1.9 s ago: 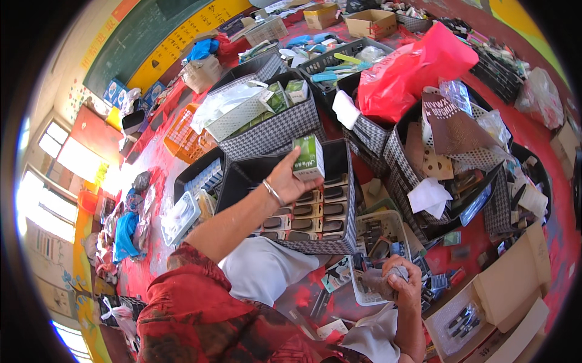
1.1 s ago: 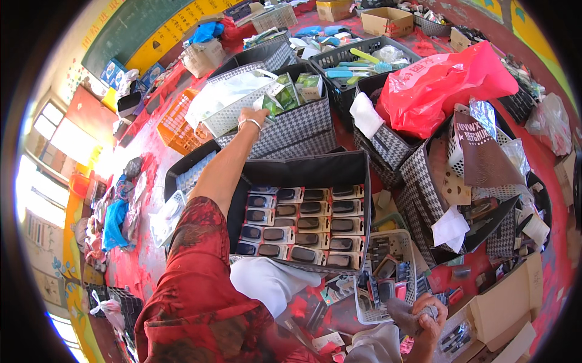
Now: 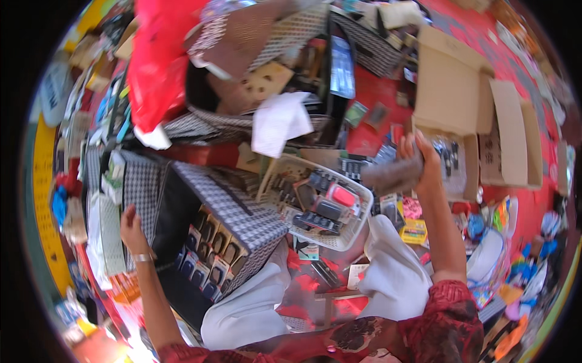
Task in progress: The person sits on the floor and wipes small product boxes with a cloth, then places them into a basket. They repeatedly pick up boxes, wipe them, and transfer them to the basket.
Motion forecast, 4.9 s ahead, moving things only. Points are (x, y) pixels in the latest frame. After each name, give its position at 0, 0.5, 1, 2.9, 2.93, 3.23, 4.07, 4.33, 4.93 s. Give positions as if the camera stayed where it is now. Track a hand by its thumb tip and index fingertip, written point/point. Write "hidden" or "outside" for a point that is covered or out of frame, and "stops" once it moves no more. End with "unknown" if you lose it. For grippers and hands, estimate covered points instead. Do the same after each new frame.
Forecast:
green and white bulb box: (356, 113) (356, 113) (362, 114) (295, 258) (295, 257) (308, 260) (299, 269) (303, 291) (304, 273)
gray cloth: (393, 173) (382, 110) (379, 120) (399, 195) (398, 196) (321, 229) (342, 252) (355, 242) (341, 264)
left hand: (135, 215)/(131, 205) (299, 258)/(300, 246) (321, 270)/(327, 259) (268, 228)/(313, 227) (268, 228)/(313, 225) (276, 226)/(312, 216) (325, 265)/(300, 220) (320, 280)/(298, 239) (259, 270)/(237, 205)
right hand: (419, 134)/(414, 153) (367, 112)/(368, 101) (354, 122)/(354, 112) (411, 141)/(396, 157) (416, 141)/(400, 155) (305, 227)/(320, 206) (327, 200)/(329, 201) (340, 191)/(348, 189) (318, 237)/(325, 195)

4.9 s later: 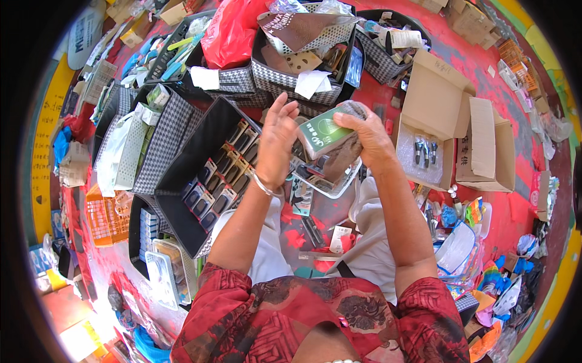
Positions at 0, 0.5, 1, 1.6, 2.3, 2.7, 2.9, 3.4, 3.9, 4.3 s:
green and white bulb box: (326, 131) (321, 142) (316, 146) (310, 149) (307, 125) (311, 132) (329, 142) (306, 128) (300, 124) (309, 132)
gray cloth: (343, 150) (341, 116) (296, 136) (312, 117) (362, 130) (314, 134) (355, 103) (335, 114) (352, 128) (362, 113)
left hand: (302, 124)/(294, 99) (302, 126)/(322, 128) (301, 130)/(321, 124) (300, 131)/(316, 128) (291, 127)/(306, 111) (331, 157)/(312, 108) (332, 161)/(319, 115) (297, 125)/(308, 118) (283, 124)/(303, 114) (293, 125)/(321, 118)
right hand: (335, 118)/(338, 109) (348, 104)/(348, 103) (292, 147)/(295, 123) (311, 118)/(315, 108) (376, 100)/(366, 100) (322, 136)/(321, 124) (354, 98)/(358, 92) (333, 108)/(339, 102) (349, 103)/(353, 97) (358, 92)/(361, 93)

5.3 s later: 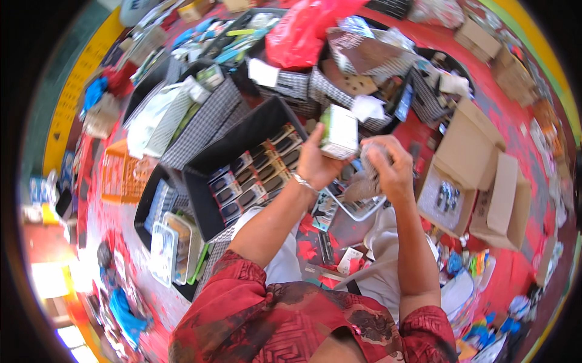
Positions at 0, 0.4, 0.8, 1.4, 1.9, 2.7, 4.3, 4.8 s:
green and white bulb box: (338, 132) (352, 159) (344, 138) (341, 147) (335, 133) (353, 137) (229, 115) (196, 110)
gray cloth: (366, 174) (377, 142) (363, 175) (374, 143) (378, 177) (377, 175) (361, 185) (360, 186)
left hand: (322, 125)/(345, 124) (343, 140)/(366, 146) (334, 130)/(356, 130) (340, 135)/(358, 140) (322, 124)/(350, 125) (332, 126)/(358, 133) (232, 116)/(231, 114) (193, 112)/(194, 115)
right hand: (376, 149)/(373, 143) (382, 135)/(389, 129) (377, 131)/(366, 131) (363, 144)/(381, 137) (382, 139)/(377, 152) (394, 135)/(384, 140) (360, 147)/(355, 158) (359, 153)/(354, 164)

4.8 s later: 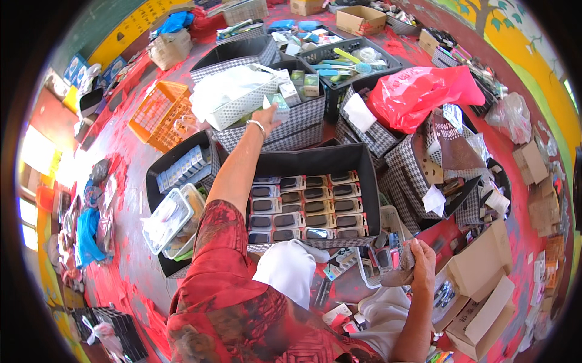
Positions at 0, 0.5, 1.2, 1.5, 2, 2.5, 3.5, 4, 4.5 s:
gray cloth: (401, 268) (391, 257) (411, 233) (415, 242) (412, 249) (406, 257) (435, 246) (431, 231) (417, 228)
left hand: (273, 107)/(272, 110) (271, 118)/(272, 118) (407, 210)/(410, 216) (409, 210)/(411, 210) (395, 191)/(398, 191) (414, 214)/(417, 210) (413, 208)/(411, 205) (412, 203)/(419, 189) (422, 219)/(425, 225)
right hand: (415, 241)/(405, 246) (396, 247)/(388, 253) (415, 234)/(419, 234) (440, 229)/(435, 230) (446, 230)/(431, 223) (437, 227)/(433, 220) (453, 239)/(459, 236) (436, 241)/(431, 236) (412, 229)/(408, 226)

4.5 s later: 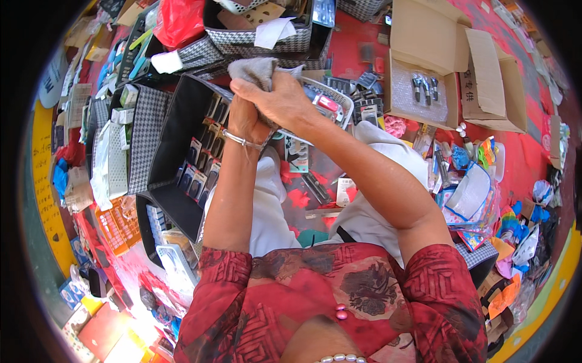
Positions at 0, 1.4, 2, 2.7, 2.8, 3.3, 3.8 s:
gray cloth: (257, 75) (356, 63) (349, 76) (339, 93) (335, 94) (311, 54) (323, 37)
pink item in blister pack: (328, 104) (328, 104) (328, 104) (293, 56) (276, 49) (274, 80) (288, 85)
left hand: (245, 66)/(268, 61) (215, 76)/(224, 69) (232, 77)/(240, 67) (234, 63)/(251, 65) (224, 60)/(262, 50) (237, 66)/(279, 61) (256, 66)/(302, 62)
right hand: (242, 86)/(254, 82) (354, 33)/(345, 39) (330, 125)/(333, 127) (319, 72)/(314, 77) (308, 65)/(302, 70) (322, 31)/(318, 30) (316, 31)/(321, 19)

